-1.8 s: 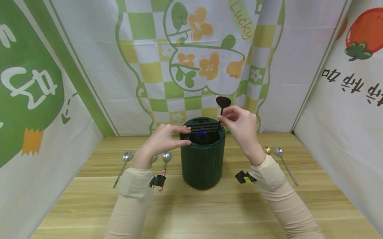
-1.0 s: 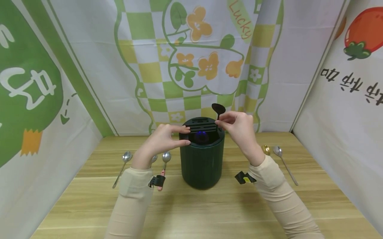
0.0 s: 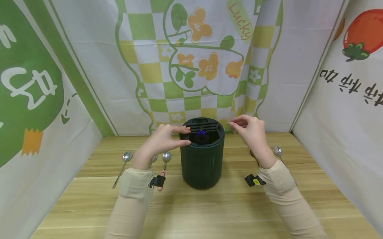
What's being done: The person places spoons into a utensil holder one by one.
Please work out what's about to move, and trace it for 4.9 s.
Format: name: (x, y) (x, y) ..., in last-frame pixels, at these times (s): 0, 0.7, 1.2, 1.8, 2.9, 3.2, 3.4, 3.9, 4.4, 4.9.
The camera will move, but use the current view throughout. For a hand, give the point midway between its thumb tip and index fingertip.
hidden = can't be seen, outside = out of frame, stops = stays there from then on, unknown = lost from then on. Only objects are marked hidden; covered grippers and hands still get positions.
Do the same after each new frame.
black spoon: (256, 161) (256, 161) (256, 161) (256, 161) (261, 169) (261, 169) (261, 169) (260, 168) stops
right hand: (224, 123) (235, 136) (242, 142) (247, 149) (250, 160) (251, 161) (251, 162) (250, 162) stops

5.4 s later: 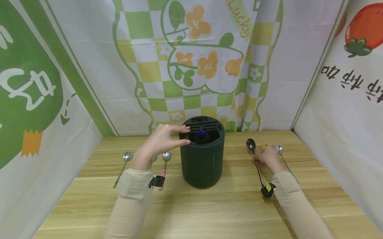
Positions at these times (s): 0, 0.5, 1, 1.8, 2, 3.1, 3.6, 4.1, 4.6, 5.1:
black spoon: (257, 165) (256, 162) (254, 158) (249, 150) (248, 147) (243, 135) (241, 129) (238, 123) (234, 113) (231, 107)
right hand: (248, 158) (247, 156) (246, 151) (241, 144) (240, 141) (236, 131) (233, 125) (231, 120) (227, 111) (224, 106)

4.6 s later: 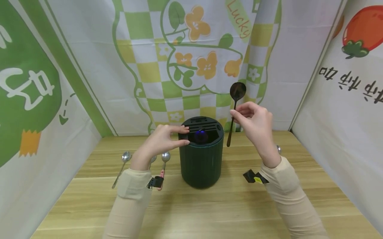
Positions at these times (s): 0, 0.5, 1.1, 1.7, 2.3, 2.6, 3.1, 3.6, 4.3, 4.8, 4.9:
black spoon: (233, 114) (230, 107) (224, 100) (220, 104) (218, 109) (218, 110) (217, 111) (216, 113) (215, 117) (202, 135) (202, 135)
right hand: (226, 112) (223, 106) (217, 100) (214, 103) (213, 107) (212, 109) (210, 113) (210, 117) (208, 122) (211, 123) (213, 122)

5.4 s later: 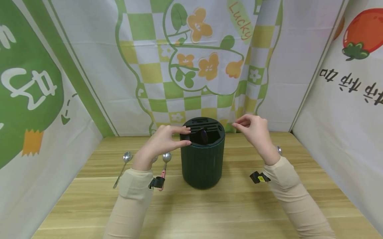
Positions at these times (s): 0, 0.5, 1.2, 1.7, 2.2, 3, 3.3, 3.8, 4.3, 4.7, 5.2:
gold spoon: (267, 149) (267, 149) (267, 149) (267, 149) (267, 149) (274, 168) (273, 168) (272, 167) (271, 167) (270, 166) (269, 163)
right hand: (228, 124) (238, 133) (252, 144) (259, 151) (263, 157) (264, 158) (264, 158) (261, 160) (260, 161) (261, 159) (259, 156)

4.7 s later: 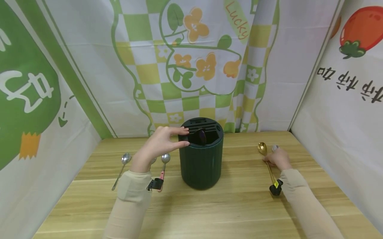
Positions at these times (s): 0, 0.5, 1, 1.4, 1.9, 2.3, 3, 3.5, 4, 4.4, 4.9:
gold spoon: (269, 166) (267, 163) (265, 158) (263, 156) (259, 152) (257, 150) (253, 144) (251, 141) (248, 137) (246, 134) (244, 129)
right hand: (260, 159) (258, 155) (255, 149) (253, 148) (251, 144) (248, 141) (245, 137) (242, 135) (240, 132) (239, 129) (237, 125)

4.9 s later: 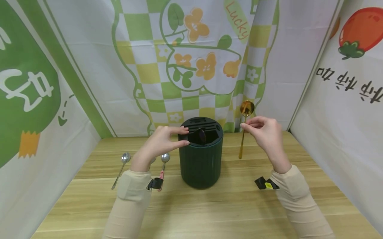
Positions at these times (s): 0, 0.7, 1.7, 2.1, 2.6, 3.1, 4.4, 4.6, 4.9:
gold spoon: (244, 129) (240, 119) (234, 107) (231, 103) (224, 104) (221, 105) (218, 113) stops
right hand: (237, 125) (233, 115) (228, 103) (225, 100) (218, 100) (214, 104) (212, 115) (211, 117) (210, 120)

